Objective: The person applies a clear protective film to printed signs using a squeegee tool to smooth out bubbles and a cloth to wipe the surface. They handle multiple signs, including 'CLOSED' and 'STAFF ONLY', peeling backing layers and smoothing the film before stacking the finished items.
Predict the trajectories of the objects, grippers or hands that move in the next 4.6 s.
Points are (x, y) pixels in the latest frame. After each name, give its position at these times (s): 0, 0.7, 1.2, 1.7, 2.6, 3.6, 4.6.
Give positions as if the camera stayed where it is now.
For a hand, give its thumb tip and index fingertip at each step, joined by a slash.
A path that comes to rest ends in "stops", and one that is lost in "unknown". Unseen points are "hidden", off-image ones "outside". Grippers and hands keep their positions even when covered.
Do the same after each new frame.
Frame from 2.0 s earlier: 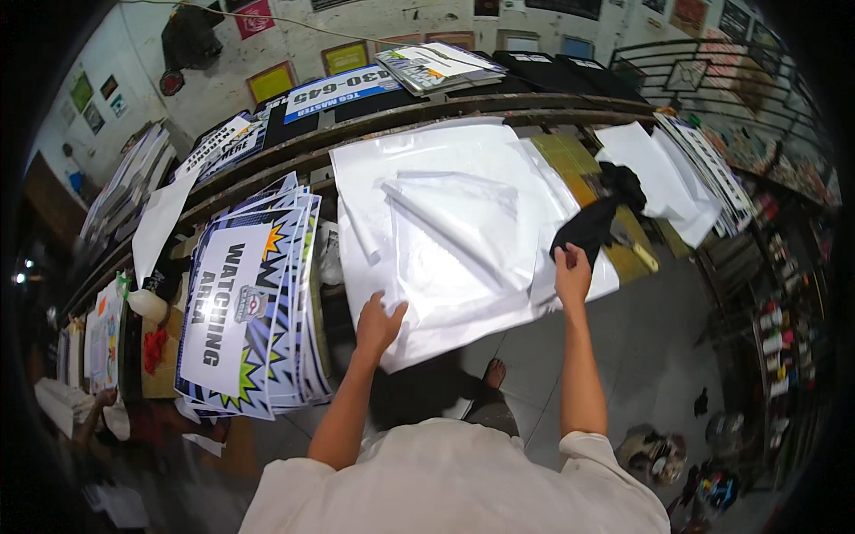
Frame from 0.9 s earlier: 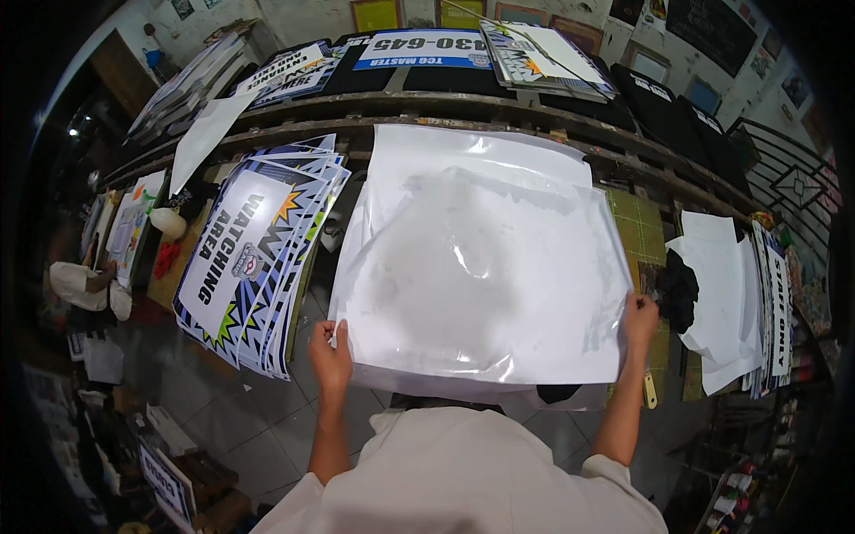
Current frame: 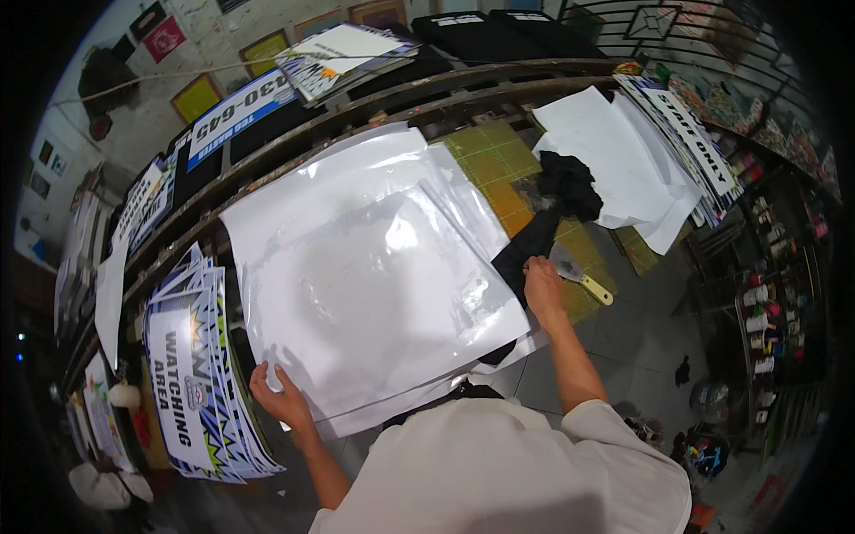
black cloth: (554, 207) (592, 310) (583, 265) (600, 214) (641, 184) stops
STAFF ONLY sign: (691, 138) (691, 138) (691, 138) (691, 138) (691, 138) (717, 163) (530, 177)
left hand: (276, 369)/(264, 365) (570, 325)/(553, 259) (558, 236)/(561, 197) (586, 160)/(572, 152) (697, 204)/(689, 207) (718, 208)/(707, 206) (582, 478)/(561, 469)
right hand: (531, 268)/(533, 265) (578, 421)/(582, 419) (650, 339)/(656, 332) (671, 266)/(668, 264) (770, 225)/(769, 203) (743, 234)/(726, 225) (684, 239)/(663, 230)

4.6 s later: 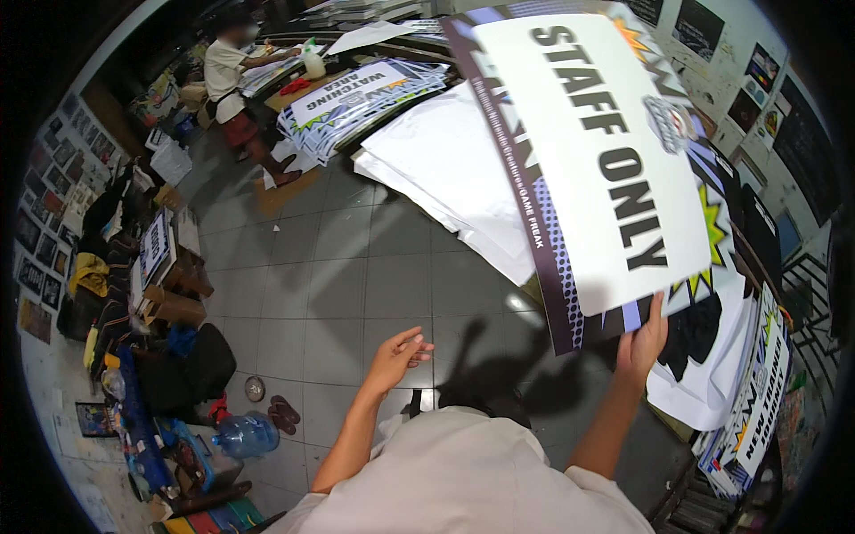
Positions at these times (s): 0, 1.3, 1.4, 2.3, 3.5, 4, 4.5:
STAFF ONLY sign: (604, 160) (474, 169) (479, 187) (476, 172) stops
spray bottle with green nozzle: (313, 61) (313, 61) (313, 61) (311, 64) (467, 232) (487, 285) (448, 235)
left hand: (420, 336)/(420, 329) (420, 150)/(413, 139) (385, 117)/(380, 113) (309, 50)/(304, 45) (435, 135)/(443, 127) (393, 208)/(412, 180) (387, 192)/(408, 161)
right hand: (660, 295)/(653, 281) (500, 209)/(519, 195) (506, 207)/(524, 198) (412, 143)/(428, 130) (504, 213)/(513, 222) (518, 252)/(519, 275) (458, 212)/(470, 229)

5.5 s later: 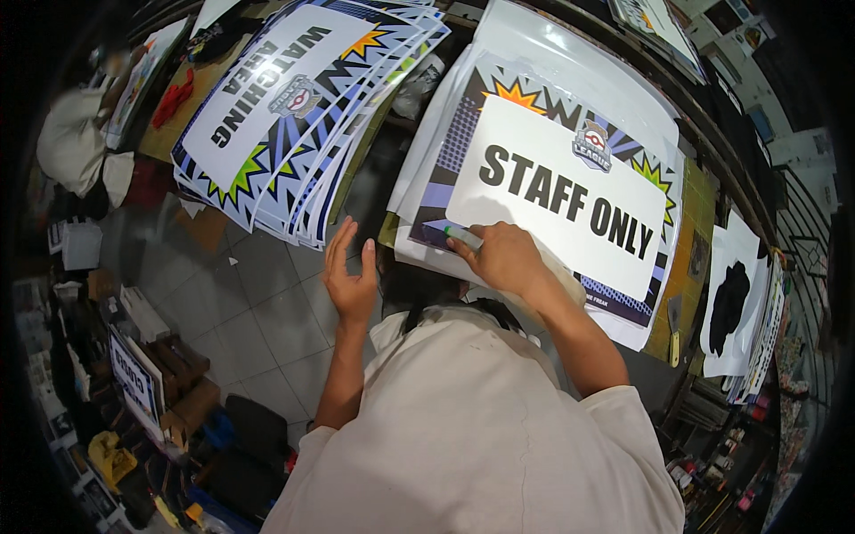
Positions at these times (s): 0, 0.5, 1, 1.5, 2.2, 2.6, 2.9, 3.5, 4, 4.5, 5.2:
spray bottle with green nozzle: (524, 264) (529, 212) (540, 138) (556, 122) (568, 223) (589, 243) (592, 198) (592, 139) (610, 211) (608, 292) (621, 250)
left hand: (367, 242)/(356, 224) (357, 241)/(346, 226) (353, 246)/(341, 231) (358, 246)/(345, 232) (424, 232)/(417, 213) (429, 237)/(420, 218) (413, 242)/(403, 223) (369, 253)/(357, 238) (396, 237)/(385, 218) (418, 229)/(408, 209) (404, 231)/(394, 212)
right hand: (454, 242)/(476, 246) (466, 163)/(497, 174) (486, 90)/(507, 102) (511, 65)/(535, 83) (510, 192)/(529, 193) (536, 209)/(559, 210) (549, 148)/(573, 164) (559, 95)/(560, 98) (562, 165)/(582, 184) (554, 261)/(570, 260) (591, 197)/(608, 208)

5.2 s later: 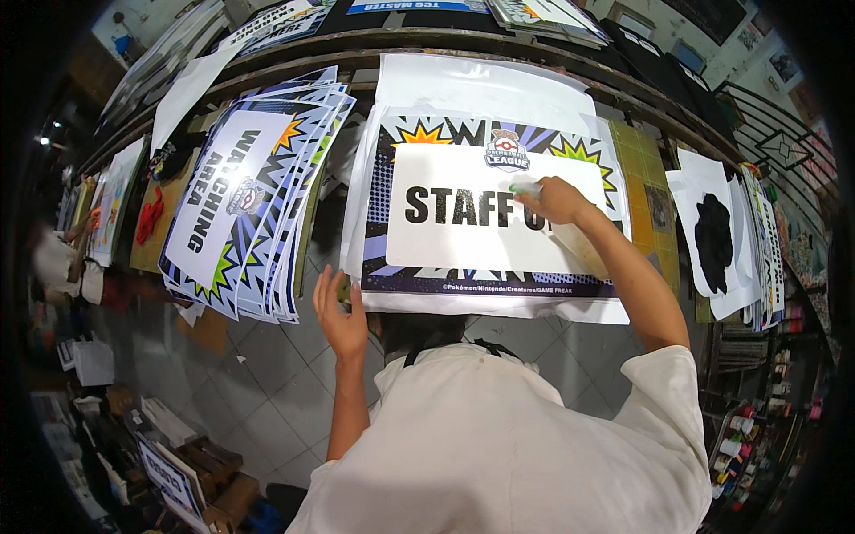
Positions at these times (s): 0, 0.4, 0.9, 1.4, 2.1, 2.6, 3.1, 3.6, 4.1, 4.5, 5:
spray bottle with green nozzle: (569, 234) (573, 277) (561, 330) (585, 314) (604, 272) (588, 250) (583, 236) (565, 213) (535, 174) (585, 191) (614, 214)
left hand: (355, 286)/(342, 272) (382, 301)/(370, 283) (469, 301)/(472, 282) (442, 297)/(443, 279) (439, 293)/(439, 277) (430, 293)/(428, 278) (416, 294)/(414, 278) (408, 291)/(405, 273) (404, 291)/(400, 275) (401, 297)/(397, 281) (430, 291)/(429, 274)
right hand: (518, 197)/(543, 201) (551, 211)/(547, 210) (565, 275)/(560, 280) (590, 247)/(585, 254) (591, 189)/(593, 214) (567, 177)/(571, 193) (556, 167)/(562, 181) (535, 146)/(541, 158) (501, 119)/(511, 133) (562, 136)/(564, 146) (598, 154)/(604, 170)

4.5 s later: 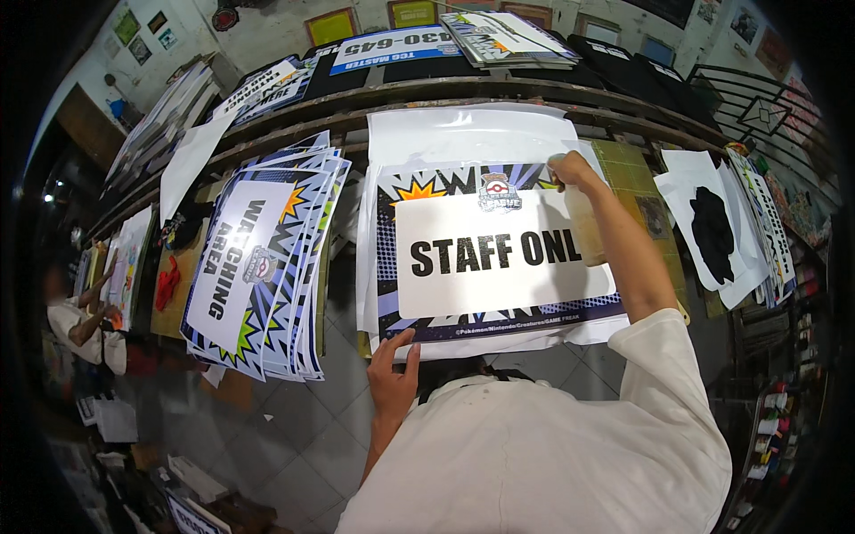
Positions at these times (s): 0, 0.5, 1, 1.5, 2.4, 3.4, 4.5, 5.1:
spray bottle with green nozzle: (580, 216) (611, 233) (629, 246) (646, 305) (627, 378) (549, 399) (621, 391) (586, 346)
left hand: (416, 347)/(411, 333) (443, 338)/(439, 323) (451, 338)/(448, 324) (477, 337)/(477, 325) (493, 346)/(495, 332) (426, 367)/(426, 353) (382, 353)/(382, 340) (427, 320)/(426, 306)
right hand: (549, 167)/(553, 177) (586, 177)/(595, 191) (606, 184)/(612, 197) (625, 247)/(629, 258) (614, 321)/(618, 330) (523, 344)/(532, 347) (624, 327)/(627, 341) (546, 299)/(558, 299)

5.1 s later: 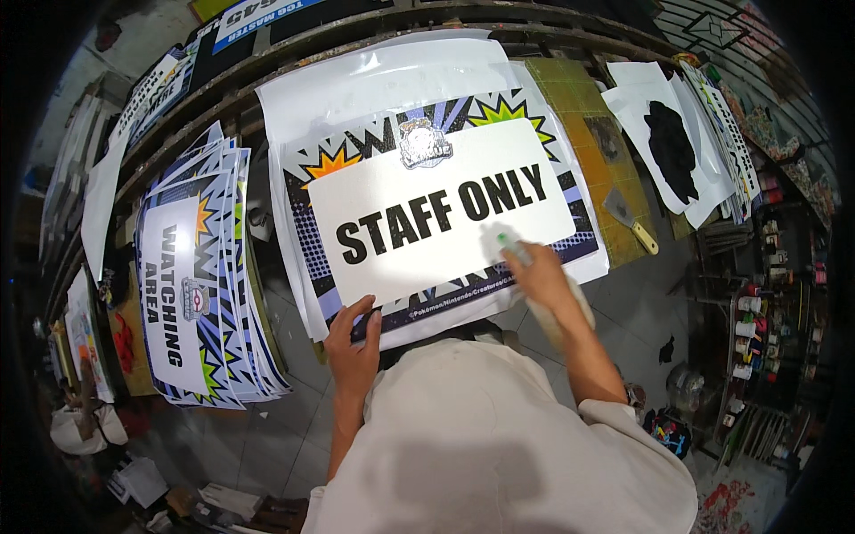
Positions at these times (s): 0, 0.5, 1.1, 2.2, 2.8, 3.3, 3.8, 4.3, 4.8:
spray bottle with green nozzle: (553, 298) (582, 203) (493, 178) (387, 370) (280, 460) (168, 469) (122, 391) (125, 365) (122, 370)
left hand: (376, 316)/(370, 301) (355, 313)/(347, 299) (317, 356)/(307, 343) (319, 413)/(299, 394) (292, 453)/(273, 447) (164, 463)/(164, 460) (112, 379)/(114, 380) (117, 357)/(114, 369) (157, 377)/(164, 379)
right hand: (501, 255)/(514, 249) (547, 138)/(552, 147) (426, 126)/(443, 123) (324, 370)/(327, 346) (311, 476)/(262, 440) (325, 413)/(324, 383) (314, 407)/(326, 383) (353, 401)/(372, 387) (395, 400)/(414, 398)

